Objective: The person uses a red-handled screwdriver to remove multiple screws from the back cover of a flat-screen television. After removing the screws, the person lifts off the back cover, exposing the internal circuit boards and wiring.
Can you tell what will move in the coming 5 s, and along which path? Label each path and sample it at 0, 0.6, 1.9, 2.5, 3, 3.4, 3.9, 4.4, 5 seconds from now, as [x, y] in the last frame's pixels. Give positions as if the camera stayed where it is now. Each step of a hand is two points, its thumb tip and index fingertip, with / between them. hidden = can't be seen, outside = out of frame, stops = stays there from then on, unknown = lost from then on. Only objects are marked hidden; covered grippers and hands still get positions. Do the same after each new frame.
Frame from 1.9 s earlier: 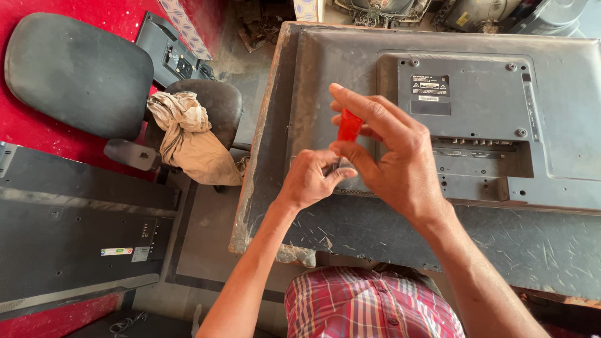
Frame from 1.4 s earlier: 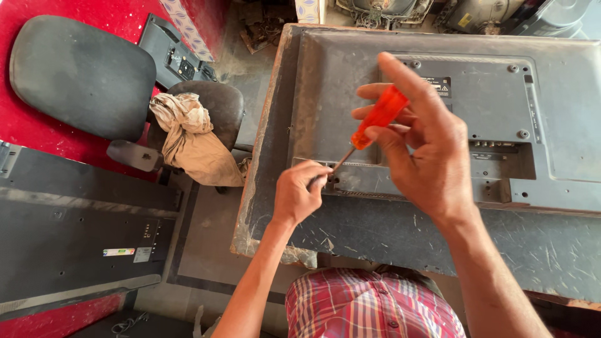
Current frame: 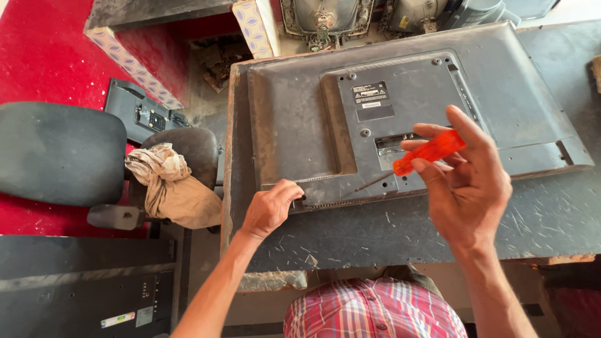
red-handled screwdriver: [413, 161] [398, 178] outside outside [547, 90] [570, 157] [484, 117] [458, 119] [453, 124]
left hand: [296, 195]/[299, 191] [353, 161]/[371, 159] outside outside [564, 107]/[563, 119] [564, 170]/[561, 163] [400, 159]/[418, 141] [414, 154]/[416, 142] [415, 155]/[418, 146]
right hand: [419, 161]/[452, 111] [392, 153]/[411, 111] outside/[584, 149] outside outside outside [487, 109]/[507, 75] [451, 113]/[472, 77] [433, 124]/[450, 98]

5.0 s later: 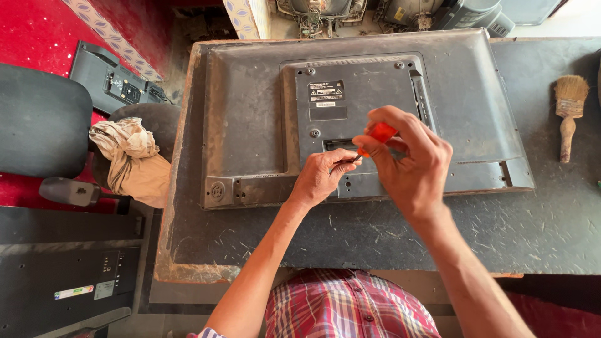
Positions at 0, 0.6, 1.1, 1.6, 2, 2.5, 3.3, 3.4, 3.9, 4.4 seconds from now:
red-handled screwdriver: [373, 141] [370, 129] [369, 129] [377, 129] [387, 124] [449, 125] [440, 126] [438, 127] [437, 127] [430, 129]
left hand: [355, 163]/[360, 154] [362, 161]/[361, 154] [361, 159]/[363, 150] [364, 169]/[356, 160] [347, 171]/[347, 169] [349, 166]/[348, 162] [398, 162]/[398, 158] stops
right hand: [356, 138]/[371, 113] [365, 129]/[371, 92] [358, 131]/[367, 85] [365, 125]/[370, 86] [390, 121]/[408, 65] [466, 116]/[491, 74] [444, 115]/[465, 78] [442, 116]/[462, 80] [439, 117]/[462, 82] [425, 126]/[429, 97]

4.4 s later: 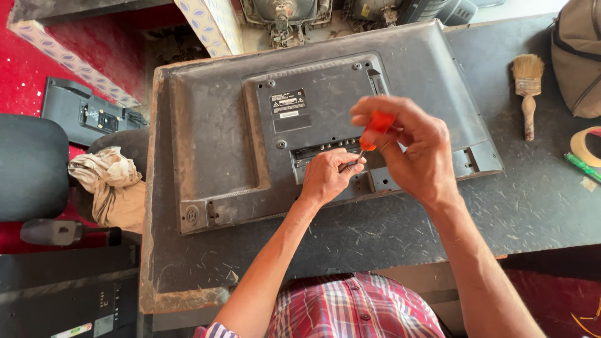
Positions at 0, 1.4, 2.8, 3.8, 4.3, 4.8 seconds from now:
red-handled screwdriver: [372, 134] [379, 139] [392, 127] [466, 145] [440, 150] [430, 152]
left hand: [362, 167]/[362, 161] [367, 165]/[364, 160] [356, 169]/[357, 161] [367, 181]/[375, 171] [374, 196]/[393, 174] [380, 185]/[392, 166]
right hand: [367, 132]/[365, 104] [377, 133]/[384, 98] [393, 123]/[410, 68] [487, 145]/[516, 114] [447, 148]/[474, 122] [418, 152]/[442, 125]

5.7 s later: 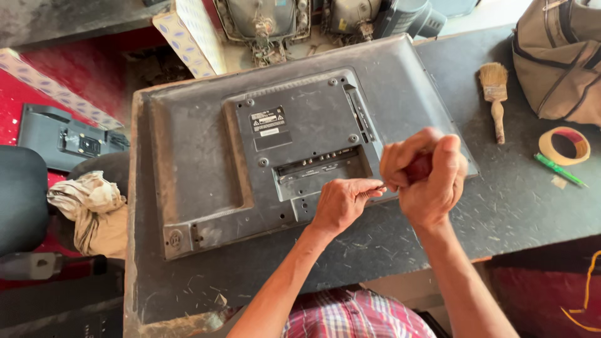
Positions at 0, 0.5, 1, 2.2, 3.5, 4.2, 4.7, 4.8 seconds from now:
red-handled screwdriver: [404, 177] [399, 166] [393, 174] [400, 168] [397, 165] [402, 164] [423, 153] [416, 156]
left hand: [376, 190]/[380, 182] [379, 190]/[382, 177] [381, 190]/[381, 181] [389, 187]/[388, 178] [386, 194]/[382, 182] [388, 193]/[382, 175] [354, 188]/[368, 173] [354, 186]/[370, 170]
right hand: [458, 139]/[410, 158] [394, 159]/[394, 123] [388, 165]/[395, 129] [389, 170]/[403, 123] [391, 167]/[398, 127] [392, 163]/[400, 114] [422, 144]/[444, 92] [415, 147]/[432, 97]

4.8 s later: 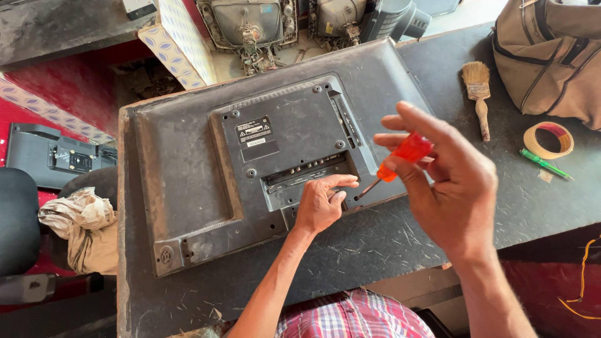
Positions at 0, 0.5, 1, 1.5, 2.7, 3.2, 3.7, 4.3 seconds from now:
red-handled screwdriver: [393, 166] [385, 167] [384, 170] [386, 170] [392, 170] [387, 172] [397, 174] [376, 170]
left hand: [342, 192]/[356, 175] [336, 193]/[351, 177] [335, 193]/[350, 177] [334, 195]/[350, 179] [334, 196]/[350, 179] [359, 215]/[350, 180] [360, 213]/[352, 180] [369, 201]/[368, 191]
right hand: [392, 157]/[403, 108] [384, 158]/[392, 115] [383, 160]/[390, 119] [384, 159]/[391, 120] [392, 158]/[402, 120] [382, 172]/[401, 123] [393, 175]/[422, 119] [365, 184]/[374, 172]

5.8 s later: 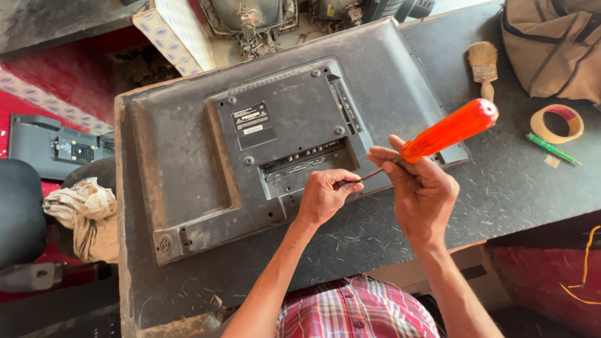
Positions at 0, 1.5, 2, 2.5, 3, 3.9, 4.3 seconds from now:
red-handled screwdriver: [418, 148] outside outside outside [537, 122] [520, 119] [523, 108]
left hand: [361, 186]/[361, 178] [540, 125]/[539, 124] [570, 131]/[583, 128] [424, 176]/[424, 128] [428, 179]/[456, 144] [431, 158]/[446, 114] [466, 147]/[477, 135]
right hand: [389, 161]/[399, 135] outside outside [586, 140]/outside [514, 134]/[592, 97] [505, 126]/[543, 92] [510, 120]/[527, 70]

